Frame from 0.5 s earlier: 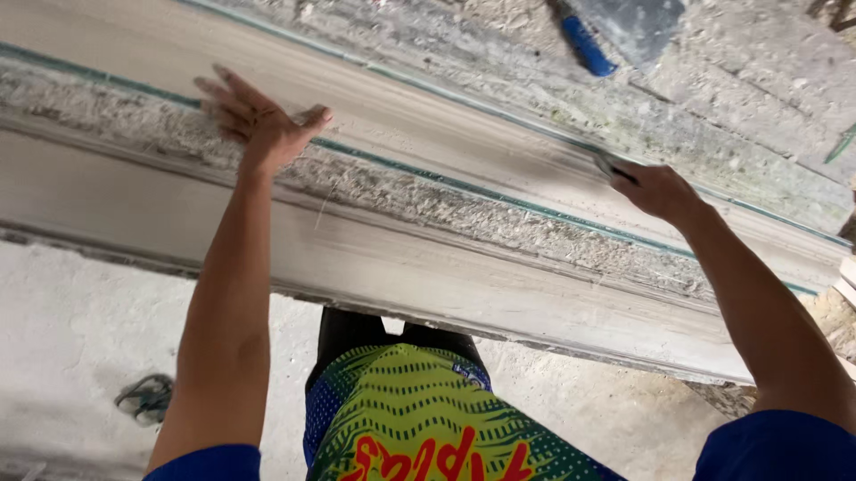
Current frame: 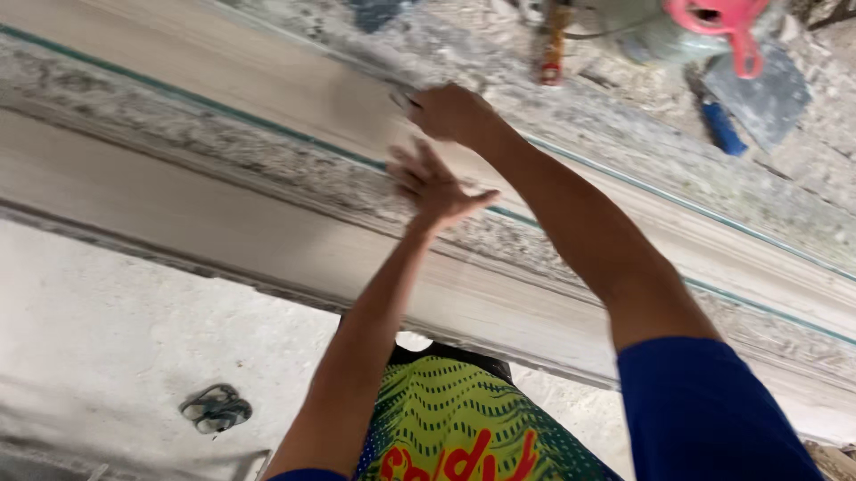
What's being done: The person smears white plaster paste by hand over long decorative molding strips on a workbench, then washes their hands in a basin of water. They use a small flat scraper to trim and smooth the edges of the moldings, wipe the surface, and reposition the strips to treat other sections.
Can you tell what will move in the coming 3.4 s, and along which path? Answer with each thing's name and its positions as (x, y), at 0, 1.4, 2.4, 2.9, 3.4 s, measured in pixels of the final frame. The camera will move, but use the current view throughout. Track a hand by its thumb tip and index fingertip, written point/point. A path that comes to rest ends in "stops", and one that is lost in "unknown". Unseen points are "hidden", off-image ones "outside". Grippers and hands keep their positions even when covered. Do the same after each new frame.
small flat scraper: (405, 102) outside outside outside (217, 24)
left hand: (498, 191)/(417, 140) (281, 133)/(237, 69) (89, 9)/outside (98, 31)/outside (70, 34)/outside
right hand: (406, 105)/(411, 98) outside outside outside (217, 33)/(234, 53)

